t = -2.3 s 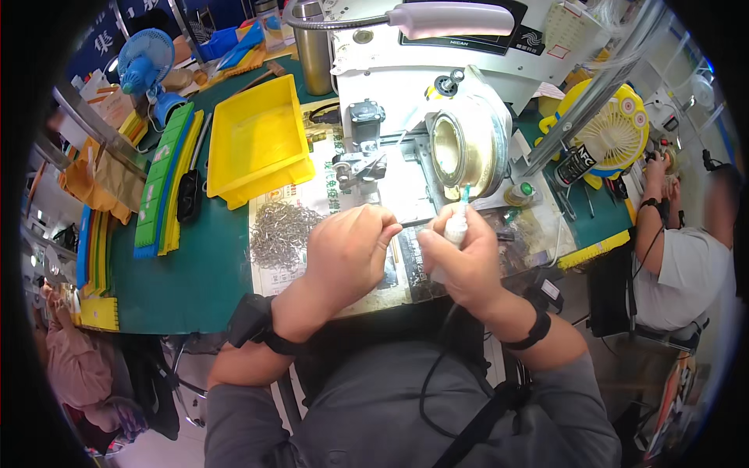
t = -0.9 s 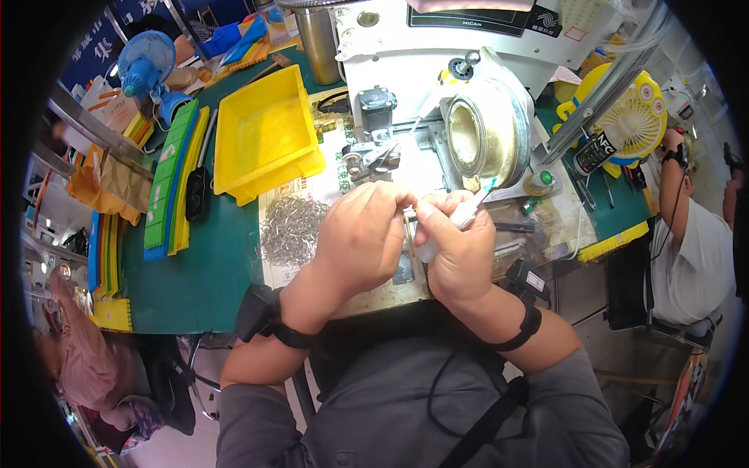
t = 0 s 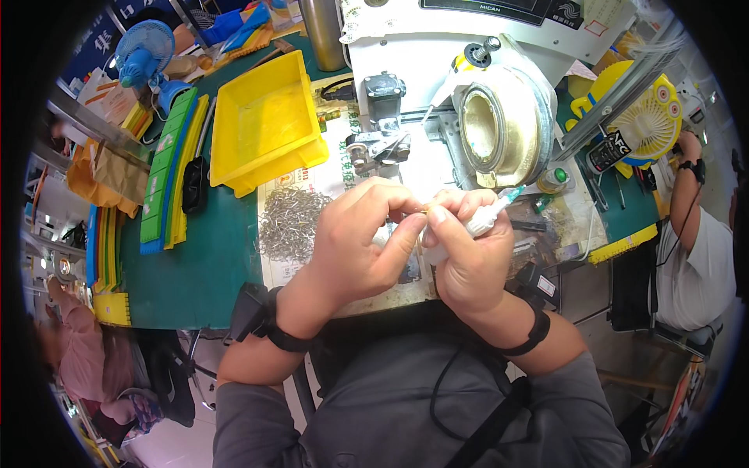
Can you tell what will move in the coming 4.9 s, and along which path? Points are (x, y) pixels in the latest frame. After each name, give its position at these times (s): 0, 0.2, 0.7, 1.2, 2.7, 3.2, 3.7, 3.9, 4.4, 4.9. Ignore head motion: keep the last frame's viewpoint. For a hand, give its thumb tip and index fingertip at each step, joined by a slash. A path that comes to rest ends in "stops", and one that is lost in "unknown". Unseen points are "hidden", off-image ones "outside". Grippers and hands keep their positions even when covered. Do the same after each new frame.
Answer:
white glue bottle with green nozzle: (474, 225) (487, 226) (481, 233) (528, 244) (544, 183) (534, 177) (626, 199) (652, 185) (702, 144) (656, 114)
thin thread: (425, 212) (424, 213) (427, 222) (426, 223) (432, 226) (434, 227) (432, 228) hidden hidden hidden
left hand: (410, 215)/(414, 207) (413, 218)/(411, 212) (422, 228)/(418, 222) (423, 226)/(415, 218) (425, 228)/(415, 222) (426, 230)/(416, 222) (425, 230)/(417, 224) (411, 234)/(406, 223) (397, 225)/(385, 225) (400, 226)/(391, 224)
right hand: (436, 212)/(461, 218) (440, 222)/(468, 225) (440, 226)/(454, 216) (492, 266)/(508, 244) (529, 202)/(543, 157) (515, 197)/(530, 154) (634, 214)/(626, 165) (667, 181)/(662, 162) (706, 131)/(703, 128) (668, 95)/(672, 101)

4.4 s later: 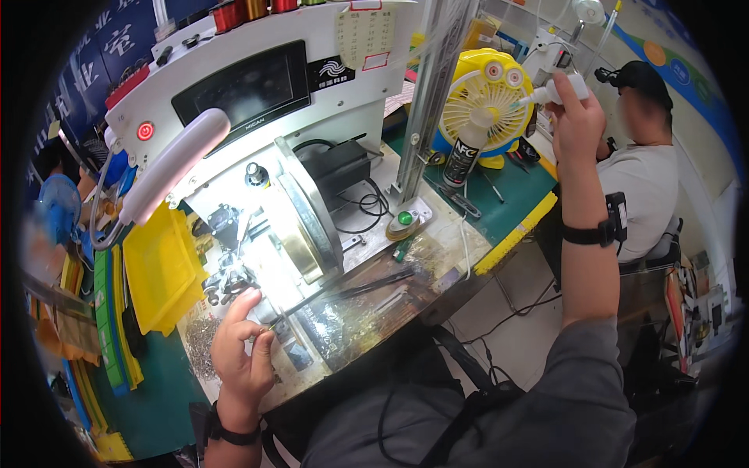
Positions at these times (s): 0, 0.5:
white glue bottle with green nozzle: (559, 91) (496, 96)
right hand: (558, 76)/(555, 74) (500, 68)/(513, 69)

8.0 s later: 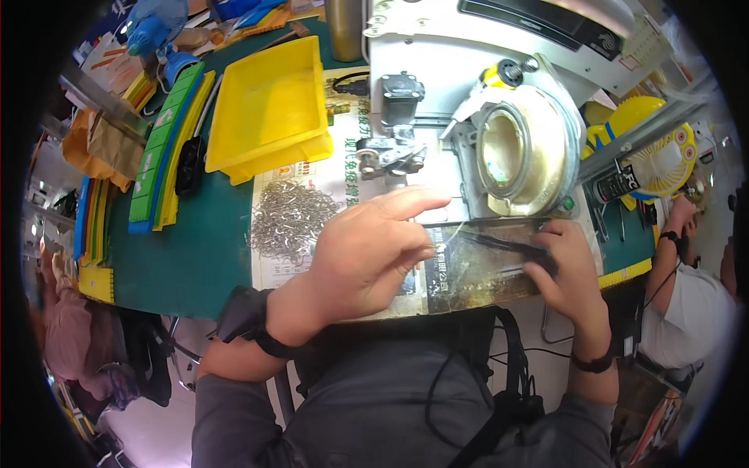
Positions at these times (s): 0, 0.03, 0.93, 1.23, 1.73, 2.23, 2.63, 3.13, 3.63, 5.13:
black utility knife: (510, 246) (506, 245) (578, 262) (566, 272) (551, 265) (549, 265) (549, 266) (547, 269) (538, 281) (502, 250)
left hand: (427, 253)/(426, 243) (427, 252)/(426, 243) (428, 251)/(428, 241) (426, 250)/(425, 240) (429, 253)/(426, 240) (431, 256)/(426, 243) (431, 256)/(425, 243) (432, 258)/(426, 245) (430, 256)/(426, 243) (389, 242)/(388, 234)
right hand: (533, 264)/(542, 242) (532, 264)/(540, 243) (566, 255)/(559, 246) (591, 321)/(568, 252) (557, 300)/(544, 241) (558, 290)/(543, 240) (534, 281)/(542, 244) (526, 288)/(536, 250) (505, 300)/(526, 259) (639, 206)/(624, 199)

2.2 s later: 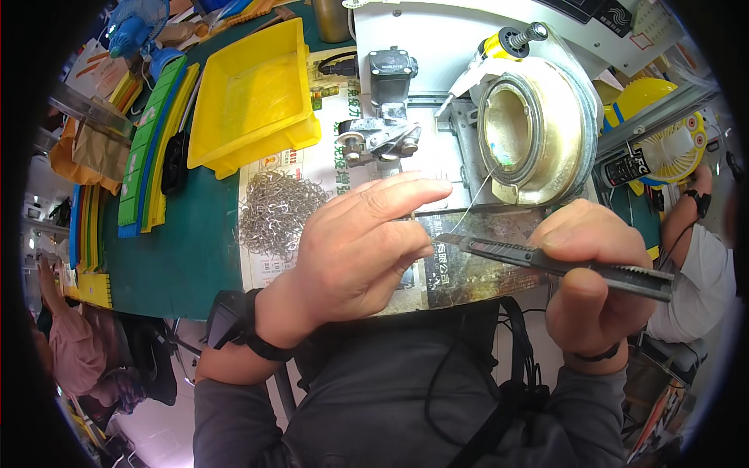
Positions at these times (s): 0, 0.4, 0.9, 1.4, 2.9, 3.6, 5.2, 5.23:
black utility knife: (563, 266) (562, 265) (559, 268) (548, 280) (500, 235) stops
thin thread: (435, 243) (436, 243) (436, 244) (433, 246) hidden (494, 308) hidden hidden
left hand: (427, 249)/(420, 236) (427, 250)/(420, 237) (428, 252)/(421, 238) (426, 249)/(421, 236) (381, 234)/(378, 227) (480, 313)/(475, 309) (392, 267)/(400, 262) (392, 268)/(400, 264)
right hand: (575, 301)/(556, 236) (545, 285)/(554, 240) (536, 293)/(548, 247) (511, 306)/(536, 258) (649, 192)/(634, 183) (525, 303)/(559, 299) unknown

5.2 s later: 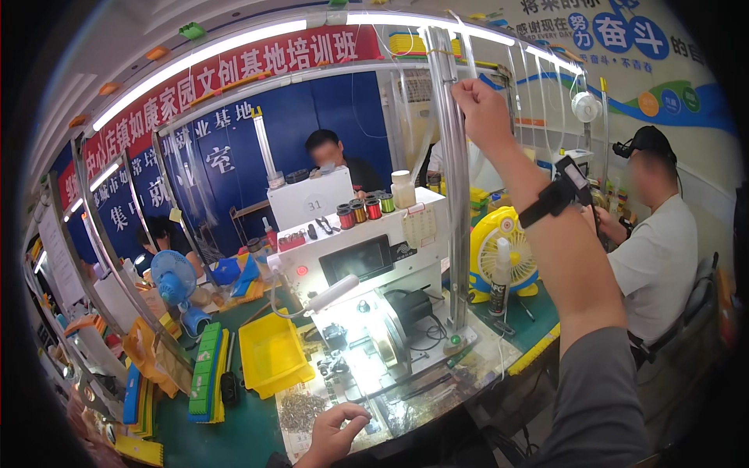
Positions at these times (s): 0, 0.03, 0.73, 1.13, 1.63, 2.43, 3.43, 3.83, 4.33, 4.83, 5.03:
left hand: (361, 418)/(365, 416) (362, 419)/(365, 417) (384, 421)/(394, 414) (417, 437)/(425, 431) (423, 445)/(429, 442) (340, 439)/(348, 446) outside outside outside (384, 367)/(387, 355) (376, 346)/(376, 335)
right hand: (459, 88)/(455, 90) (461, 95)/(458, 98) (398, 427)/(392, 421) (469, 325)/(465, 330) (458, 304)/(456, 310) (426, 351)/(429, 347) (432, 335)/(433, 337) (432, 336)/(433, 338) (434, 317)/(435, 321) (405, 334)/(404, 337) (401, 334)/(401, 334)

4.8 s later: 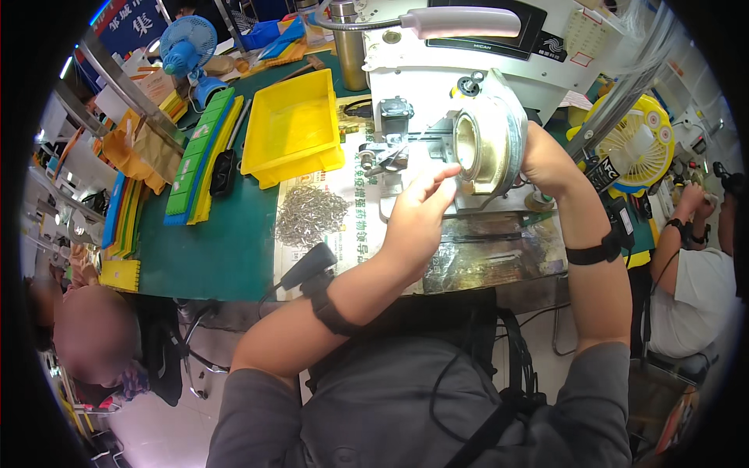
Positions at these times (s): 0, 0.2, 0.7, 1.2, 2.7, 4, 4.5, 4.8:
left hand: (456, 187)/(461, 171) (457, 152)/(456, 137) (438, 172)/(444, 165) (470, 151)/(482, 144) (428, 164)/(434, 157) (329, 187)/(342, 191) (325, 192)/(339, 196) (326, 194)/(341, 197)
right hand: (496, 154)/(493, 158) (491, 151)/(490, 151) (502, 150)/(502, 153) (489, 146)/(484, 148) (496, 154)/(494, 150) (548, 188)/(556, 186) (539, 189)/(547, 196) (547, 183)/(554, 188)

